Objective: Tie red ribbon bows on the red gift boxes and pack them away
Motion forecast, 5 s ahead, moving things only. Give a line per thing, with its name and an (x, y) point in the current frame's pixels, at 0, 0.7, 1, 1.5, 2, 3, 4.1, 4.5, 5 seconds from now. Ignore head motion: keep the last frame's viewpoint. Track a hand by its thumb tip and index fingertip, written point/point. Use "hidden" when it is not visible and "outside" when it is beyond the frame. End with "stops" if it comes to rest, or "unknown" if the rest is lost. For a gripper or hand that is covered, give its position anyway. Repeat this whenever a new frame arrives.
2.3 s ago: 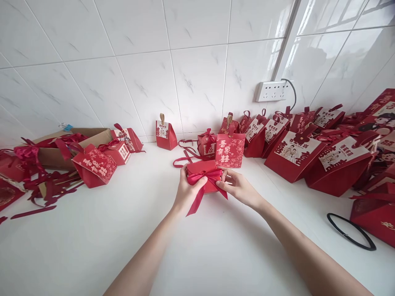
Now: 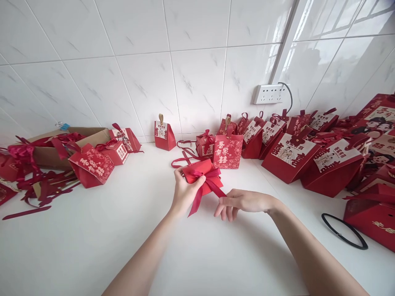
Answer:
red gift box with gold emblem and ribbon bow: (204, 176) (205, 179) (207, 182) (207, 179) (211, 177) (215, 178) (206, 186) (215, 176) (214, 174)
left hand: (203, 174)/(188, 170) (208, 178)/(191, 169) (210, 182)/(192, 166) (197, 177)/(196, 179) (204, 176)/(197, 179) (201, 178)/(196, 179) (193, 171)/(186, 170) (185, 170)/(188, 167) (207, 183)/(191, 162)
right hand: (218, 201)/(217, 220) (220, 181)/(229, 194) (216, 181)/(226, 184) (216, 180)/(223, 182) (220, 177)/(225, 181) (225, 171)/(231, 180) (216, 205)/(214, 165) (226, 166)/(216, 175) (228, 164)/(217, 180)

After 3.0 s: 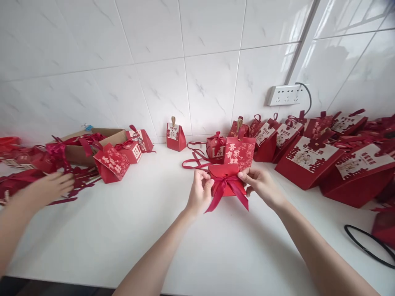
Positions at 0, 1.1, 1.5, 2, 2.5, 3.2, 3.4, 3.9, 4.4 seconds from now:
red gift box with gold emblem and ribbon bow: (226, 179) (217, 186) (226, 178) (225, 176) (218, 178) (230, 165) (229, 168) (226, 170) (220, 178)
left hand: (212, 178)/(206, 179) (204, 171)/(197, 170) (197, 170)/(199, 168) (217, 184)/(203, 163) (190, 175)/(193, 159) (202, 172)/(197, 163) (209, 173)/(206, 170) (214, 181)/(208, 189) (207, 178)/(200, 172)
right hand: (237, 173)/(243, 182) (226, 206)/(224, 166) (237, 167)/(227, 176) (239, 166)/(228, 181) (225, 196)/(232, 160) (235, 183)/(251, 149) (233, 185)/(247, 151) (231, 188)/(240, 154) (227, 192)/(231, 159)

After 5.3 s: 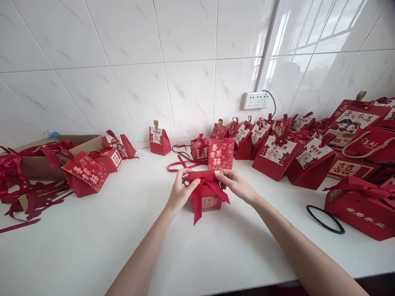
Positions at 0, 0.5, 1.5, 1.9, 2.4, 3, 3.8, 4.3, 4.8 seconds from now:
red gift box with gold emblem and ribbon bow: (205, 192) (213, 199) (212, 199) (208, 197) (205, 197) (207, 196) (211, 198) (218, 201) (218, 202)
left hand: (199, 178)/(193, 172) (207, 185)/(201, 179) (190, 190)/(180, 195) (154, 182)/(147, 187) (115, 167)/(132, 175) (195, 195)/(192, 201) (196, 192)/(188, 199) (205, 197)/(201, 205) (196, 195)/(195, 195)
right hand: (215, 173)/(223, 184) (221, 171)/(230, 187) (231, 175)/(244, 184) (259, 160)/(269, 170) (283, 148)/(281, 163) (215, 182)/(222, 192) (231, 189)/(236, 194) (215, 186)/(212, 188) (213, 182)/(211, 176)

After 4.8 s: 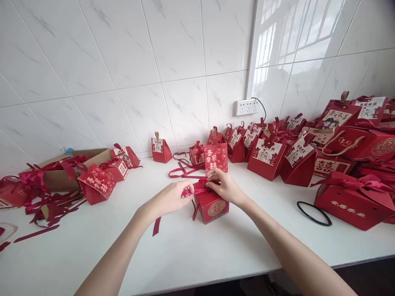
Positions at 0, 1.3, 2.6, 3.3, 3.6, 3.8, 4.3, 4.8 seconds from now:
left hand: (191, 195)/(192, 196) (202, 181)/(204, 184) (206, 180)/(208, 191) (205, 180)/(205, 194) (206, 181)/(207, 186) (206, 183)/(205, 188) (206, 193)/(200, 198) (203, 191)/(194, 200)
right hand: (207, 183)/(205, 178) (209, 179)/(208, 182) (213, 178)/(211, 179) (212, 184)/(212, 187) (215, 185)/(215, 188) (218, 185)/(218, 189) (228, 187)/(226, 188) (221, 175)/(226, 180)

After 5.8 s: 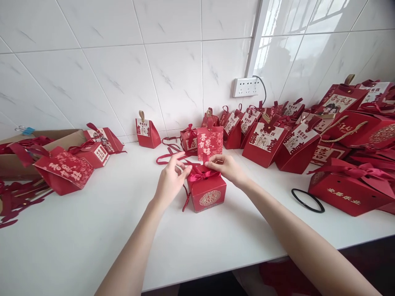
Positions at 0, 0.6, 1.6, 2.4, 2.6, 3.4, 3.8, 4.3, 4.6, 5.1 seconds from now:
red gift box with gold emblem and ribbon bow: (207, 188) (207, 189) (206, 189) (206, 189) (207, 188) (205, 190) (180, 202) (195, 172) (198, 169) (200, 167)
left hand: (190, 166)/(185, 156) (188, 166)/(186, 175) (194, 185)/(184, 190) (190, 184)/(180, 187) (189, 185)/(179, 186) (193, 176)/(186, 163) (166, 168)/(169, 165) (184, 168)/(177, 161) (182, 168)/(176, 162) (190, 182)/(182, 164)
right hand: (204, 162)/(210, 166) (219, 166)/(221, 166) (220, 172)/(225, 176) (221, 175)/(223, 177) (221, 175)/(224, 177) (220, 173)/(214, 174) (215, 203)/(196, 167) (203, 192)/(205, 149) (204, 187)/(205, 149) (206, 183)/(208, 147)

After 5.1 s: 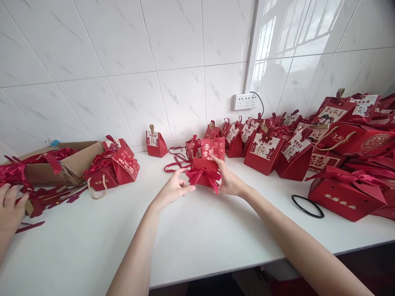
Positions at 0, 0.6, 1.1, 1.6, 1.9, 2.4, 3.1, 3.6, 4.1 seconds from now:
red gift box with gold emblem and ribbon bow: (204, 173) (203, 174) (201, 178) (201, 177) (203, 175) (201, 176) (200, 176) (196, 178) (196, 179)
left hand: (196, 186)/(188, 170) (198, 197)/(192, 177) (197, 179)/(192, 166) (202, 186)/(188, 163) (205, 187)/(199, 165) (201, 181)/(186, 162) (199, 175)/(186, 163) (199, 176)/(186, 170) (199, 176)/(186, 171)
right hand: (210, 188)/(211, 155) (210, 188)/(210, 158) (211, 190)/(205, 161) (209, 191)/(206, 158) (212, 189)/(208, 158) (210, 191)/(205, 157) (209, 192)/(205, 158) (221, 169)/(218, 174) (211, 191)/(218, 195)

